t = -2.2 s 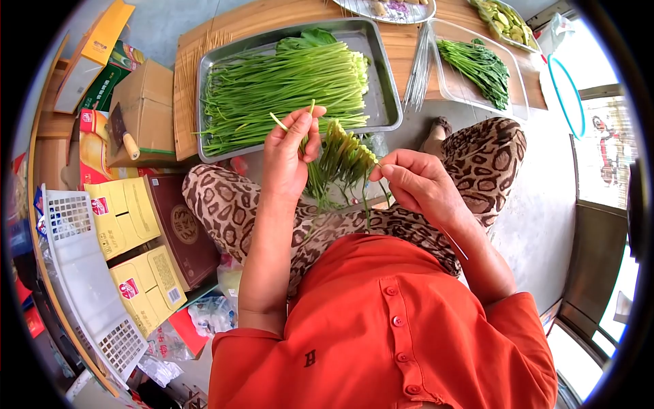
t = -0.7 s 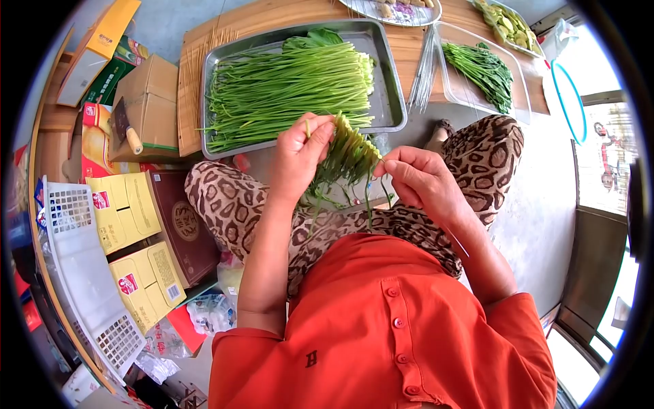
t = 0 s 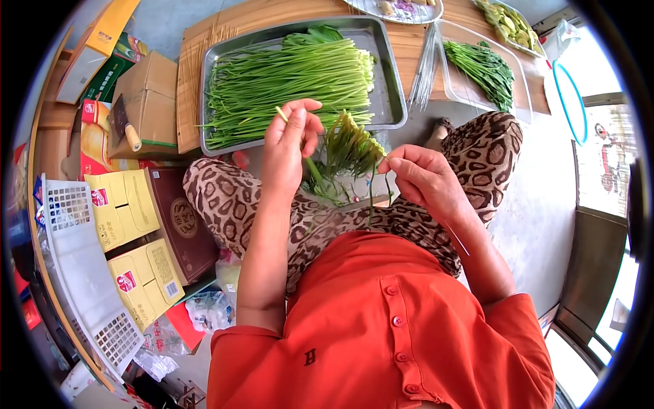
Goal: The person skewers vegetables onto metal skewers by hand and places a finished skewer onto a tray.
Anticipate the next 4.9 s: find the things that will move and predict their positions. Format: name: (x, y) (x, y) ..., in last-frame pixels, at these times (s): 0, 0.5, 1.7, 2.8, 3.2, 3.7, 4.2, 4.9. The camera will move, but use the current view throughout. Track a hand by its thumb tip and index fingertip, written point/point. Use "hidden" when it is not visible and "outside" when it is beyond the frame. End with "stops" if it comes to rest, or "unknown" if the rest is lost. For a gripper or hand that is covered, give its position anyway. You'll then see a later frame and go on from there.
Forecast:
few loose chive stalks: (306, 155) (305, 168) (313, 144) (312, 150) hidden hidden hidden hidden
left hand: (294, 108)/(315, 108) (303, 108)/(318, 99) (315, 114)/(319, 108) (315, 121)/(320, 116) (343, 136)/(348, 127) (355, 142)/(356, 136) (343, 134)/(349, 128) (365, 134)/(362, 128)

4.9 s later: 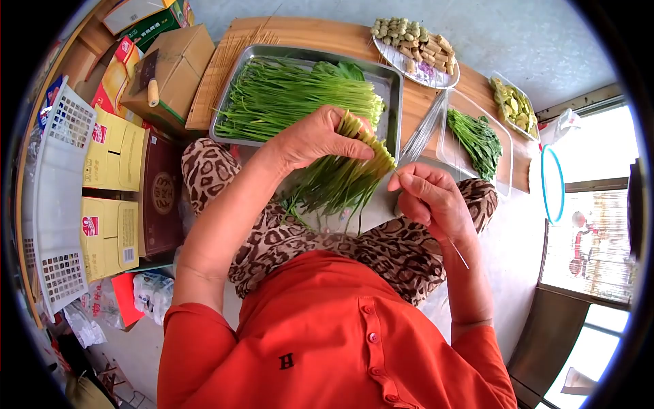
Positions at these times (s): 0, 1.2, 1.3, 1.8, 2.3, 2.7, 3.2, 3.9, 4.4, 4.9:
metal skewer threaded with chives: (356, 166) (358, 169) (358, 171) (359, 177) (368, 174) (364, 176) (438, 156) (526, 122) (484, 131) (492, 132)
left hand: (370, 154)/(369, 150) (376, 167)/(378, 159) (376, 168)/(378, 160) (380, 174)/(383, 167) (383, 162)/(388, 156) (378, 169)/(385, 161) (359, 208)/(363, 191) (355, 211)/(357, 209) (350, 213)/(350, 210) (354, 205)/(356, 203)
right hand: (407, 174)/(394, 187) (413, 177)/(398, 191) (414, 179)/(399, 193) (409, 180)/(398, 195) (422, 183)/(410, 196) (417, 182)/(404, 197) (515, 175)/(503, 177) (517, 116)/(511, 116) (460, 129)/(458, 133) (459, 113)/(459, 112)

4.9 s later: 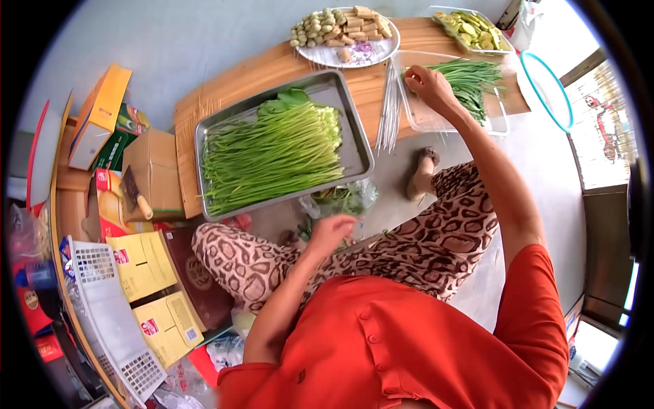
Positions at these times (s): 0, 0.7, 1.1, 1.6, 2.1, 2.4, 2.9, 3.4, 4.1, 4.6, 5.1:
thin metal skewer: hidden hidden hidden hidden hidden hidden hidden (393, 142) (358, 223) (372, 164) (373, 158)
right hand: (408, 80)/(408, 78) (395, 151)/(401, 162) (391, 152)/(391, 156) (394, 148)/(394, 153) (394, 149)/(395, 153) (392, 148)/(395, 150) (390, 155)/(393, 157) (386, 153)/(388, 156) (354, 250)/(355, 254) (371, 141)/(361, 151) (372, 134)/(362, 142)

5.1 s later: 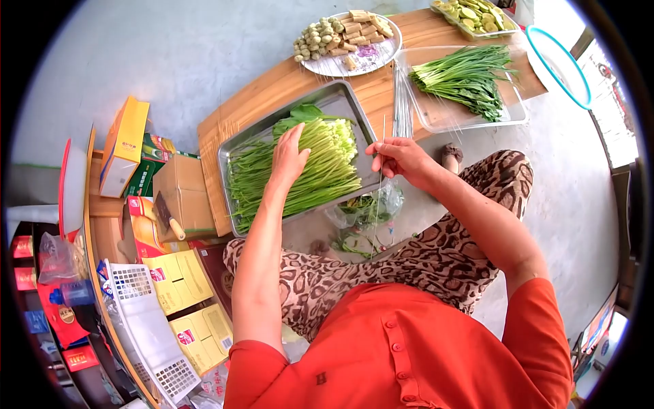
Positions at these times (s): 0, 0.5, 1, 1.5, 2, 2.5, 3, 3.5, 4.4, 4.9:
thin metal skewer: (381, 169) (381, 173) (375, 175) (364, 183) (363, 176) (370, 184) (369, 200) (368, 196) (393, 220) (395, 223)
handful of green chives: (291, 148) (291, 146) (263, 159) (167, 185) (319, 224) (337, 226) (320, 224) (323, 223) stops
left hand: (306, 148)/(301, 123) (310, 146)/(304, 134) (272, 135)/(273, 128) (138, 164)/(130, 159) (307, 170)/(318, 170) (334, 170)/(341, 166) (301, 177)/(302, 172) (308, 179)/(306, 174) (312, 181)/(309, 177) (319, 181)/(316, 178)
right hand: (378, 144)/(369, 153) (375, 152)/(367, 160) (370, 157)/(364, 166) (360, 160)/(353, 165) (355, 152)/(346, 158) (345, 163)/(346, 165) (347, 163)/(339, 180) (343, 177)/(341, 187) (343, 188)/(337, 193) (342, 186)/(337, 193)

